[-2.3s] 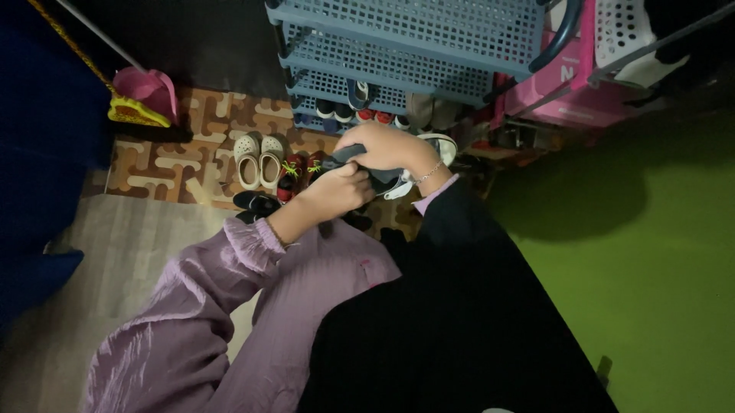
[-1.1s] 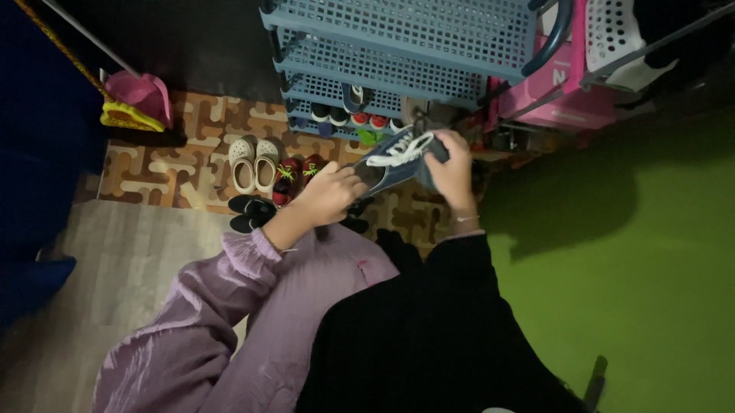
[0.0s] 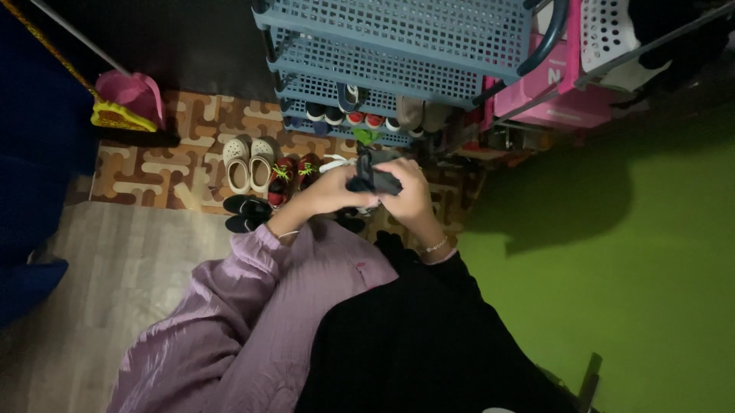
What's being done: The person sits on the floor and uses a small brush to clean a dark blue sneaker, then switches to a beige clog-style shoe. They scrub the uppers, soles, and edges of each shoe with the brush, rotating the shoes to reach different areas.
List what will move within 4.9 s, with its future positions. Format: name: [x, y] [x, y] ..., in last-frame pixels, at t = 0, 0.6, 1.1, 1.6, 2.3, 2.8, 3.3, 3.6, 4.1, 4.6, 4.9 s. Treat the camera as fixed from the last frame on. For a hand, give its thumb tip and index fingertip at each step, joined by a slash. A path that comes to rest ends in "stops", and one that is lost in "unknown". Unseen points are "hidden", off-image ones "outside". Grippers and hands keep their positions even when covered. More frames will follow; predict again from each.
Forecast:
navy sneaker with white laces: [354, 184] [358, 171] [371, 138] [368, 122] [378, 138] [372, 145] [379, 134] [381, 125] [381, 132] [381, 136] [377, 142]
gray and yellow cleaning cloth: [374, 179] [393, 157] [389, 173] [370, 191] [391, 182] [396, 159] [392, 182] [376, 192] [385, 189] [396, 182] [400, 179]
left hand: [375, 204]/[371, 193] [339, 144]/[379, 139] [317, 132]/[359, 122] [308, 121]/[343, 113] [336, 138]/[366, 124] [338, 149]/[370, 130] [318, 139]/[360, 123] [314, 132]/[360, 112] [325, 141]/[362, 122] [337, 141]/[371, 127] [356, 150]/[385, 130]
right hand: [379, 192]/[375, 166] [383, 172]/[381, 155] [374, 177]/[379, 164] [359, 202]/[364, 182] [395, 171]/[402, 163] [381, 158]/[405, 133] [371, 183]/[392, 169] [358, 197]/[378, 181] [371, 186]/[383, 176] [393, 181]/[406, 164] [403, 171]/[414, 157]

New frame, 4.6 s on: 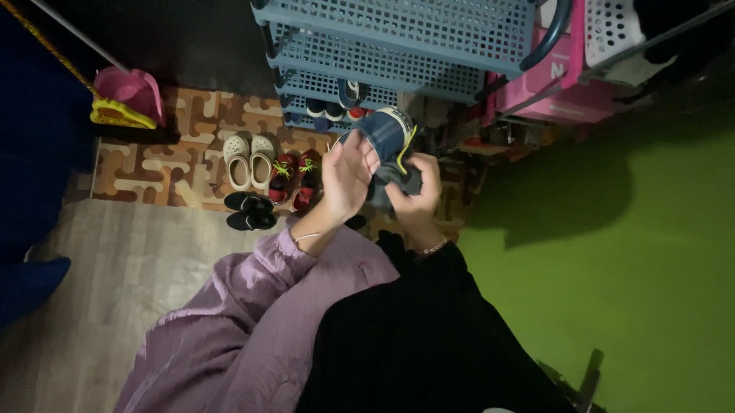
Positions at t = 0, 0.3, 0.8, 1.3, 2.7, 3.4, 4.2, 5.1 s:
navy sneaker with white laces: [379, 135] [376, 141] [367, 149] [384, 162] [392, 161] [384, 169] [377, 163] [379, 134]
gray and yellow cleaning cloth: [395, 181] [399, 178] [403, 177] [406, 175] [380, 187] [404, 143] [389, 120] [343, 167]
left hand: [335, 141]/[369, 126] [354, 150]/[383, 129] [374, 162]/[385, 143] [387, 234]/[386, 201] [368, 234]/[366, 218] [367, 240]/[368, 219] [368, 217]/[358, 210] [354, 191]/[352, 189]
right hand: [392, 180]/[405, 163] [402, 170]/[413, 156] [411, 167]/[417, 151] [408, 161]/[408, 153] [382, 198]/[373, 178] [405, 145]/[406, 124] [400, 137]/[384, 115] [352, 175]/[333, 157]

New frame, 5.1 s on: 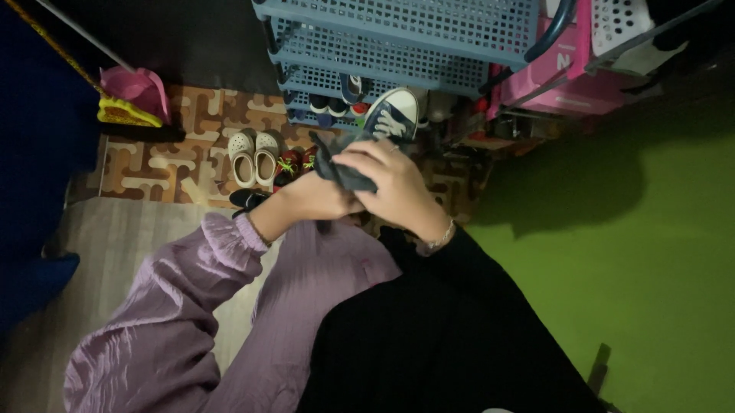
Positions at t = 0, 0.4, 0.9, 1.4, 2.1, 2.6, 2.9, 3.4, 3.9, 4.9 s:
navy sneaker with white laces: [382, 134] [371, 149] [384, 145] [389, 161] [392, 167] [381, 164] [386, 151] [378, 141] [369, 137] [363, 140]
gray and yellow cleaning cloth: [345, 168] [372, 128] [425, 111] [403, 121] [352, 164] [373, 126] [414, 109] [413, 124] [395, 166] [376, 185]
left hand: [356, 191]/[355, 189] [361, 213]/[361, 189] [354, 201]/[366, 194] [370, 209]/[356, 206] [368, 204]/[361, 205] [366, 202]/[363, 200] [366, 206]/[363, 198] [370, 213]/[364, 187] [369, 201]/[363, 174] [370, 205]/[355, 176]
right hand: [354, 176]/[334, 158] [386, 142]/[365, 116] [433, 123]/[422, 96] [415, 130]/[396, 112] [363, 165]/[338, 159] [383, 137]/[371, 114] [418, 121]/[416, 95] [415, 137]/[407, 110] [390, 160]/[389, 141] [376, 194]/[370, 173]

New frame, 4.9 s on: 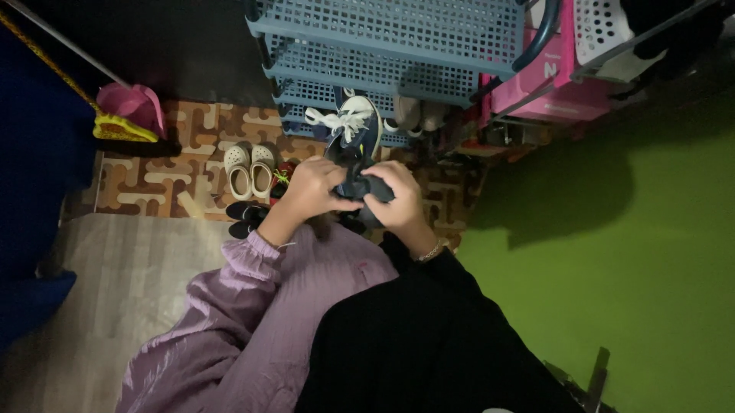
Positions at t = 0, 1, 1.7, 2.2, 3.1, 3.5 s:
navy sneaker with white laces: [354, 140] [374, 174] [362, 155] [357, 185] [342, 138] [326, 136]
gray and yellow cleaning cloth: [367, 184] [396, 126] [385, 158] [370, 171] [371, 181] [361, 209]
left hand: [363, 203]/[347, 176] [378, 221]/[375, 213] [378, 213]/[367, 179] [378, 152]/[371, 162] [322, 133]/[331, 141] [334, 125]/[330, 129]
right hand: [368, 192]/[361, 172] [400, 130]/[397, 110] [381, 164]/[380, 144] [374, 188]/[367, 166] [360, 189]/[367, 177] [371, 200]/[368, 183]

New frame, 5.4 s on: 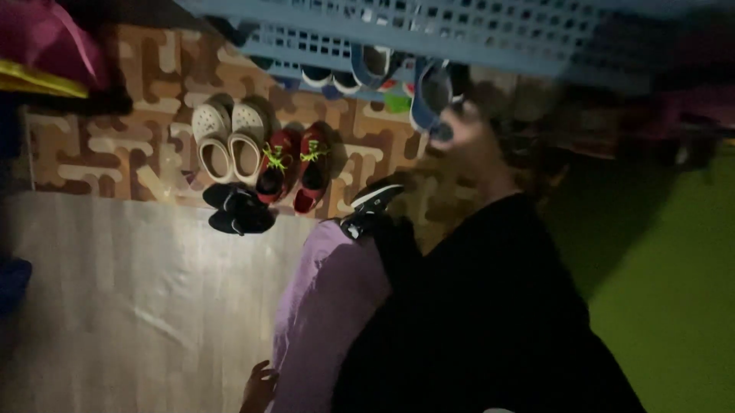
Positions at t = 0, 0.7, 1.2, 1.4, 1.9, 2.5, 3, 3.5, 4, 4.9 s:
navy sneaker with white laces: [436, 96] [494, 65] stops
navy sneaker with white laces: [372, 64] [372, 64] [427, 49] [432, 49] [441, 50] hidden hidden hidden hidden hidden
gray and yellow cleaning cloth: [448, 128] [492, 74] [437, 68] [441, 79] [444, 81] [510, 202] [512, 271] [534, 281] stops
red shoe with neon green laces: [276, 163] [276, 163] [276, 163] [276, 163] [276, 163] [276, 163] [276, 163] [276, 163] [262, 65] [384, 59]
left hand: [283, 377]/[281, 368] [279, 356]/[279, 343] [275, 356]/[276, 347] [276, 352]/[276, 345] [269, 346]/[272, 337] [270, 263]/[271, 254] [306, 166]/[309, 160] [263, 122]/[245, 97] [266, 101]/[263, 88] [370, 111]/[372, 100]
right hand: [430, 142]/[439, 114] [472, 78]/[510, 25] [422, 57]/[441, 50] [432, 56]/[449, 52] [438, 61]/[462, 37] [482, 187]/[491, 162] [504, 272]/[515, 229] [518, 294]/[530, 256] [519, 291]/[538, 258] [515, 290]/[534, 260]

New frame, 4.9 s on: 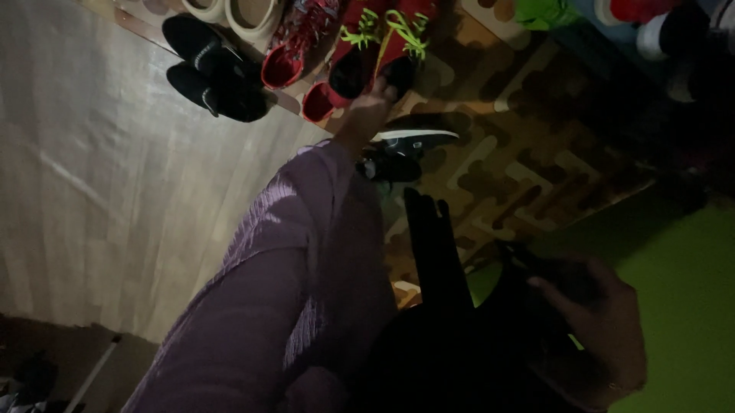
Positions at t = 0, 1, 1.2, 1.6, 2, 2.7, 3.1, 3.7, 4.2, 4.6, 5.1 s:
gray and yellow cleaning cloth: [551, 281] [542, 273] [533, 266] [522, 271] [474, 319] [467, 213] [413, 223] [432, 186] [444, 157] [395, 202] [337, 222]
red shoe with neon green laces: [405, 41] [380, 90] [380, 90] [380, 90] [380, 90] hidden hidden hidden hidden hidden hidden
beige perforated clog: [253, 16] [229, 25] [217, 36] [249, 56] [290, 243] [396, 255] [404, 233] [396, 270] [382, 267] [372, 229] [381, 227]
left hand: [382, 99]/[384, 87] outside [241, 20]/[234, 32] [248, 72]/[247, 88] [285, 249]/[288, 259] [387, 189]/[384, 202] [377, 217]/[387, 223] [402, 228]/[390, 231] [399, 230]/[383, 242] [394, 234]/[383, 223] [390, 230]/[384, 235]
right hand: [535, 288]/[556, 257] [524, 291]/[549, 254] [517, 290]/[540, 246] [505, 293]/[528, 246] [469, 333]/[479, 300] [482, 211]/[492, 202] [397, 249]/[404, 227] [426, 199]/[433, 187] [452, 171]/[456, 153] [397, 211]/[391, 195] [336, 220]/[322, 211]

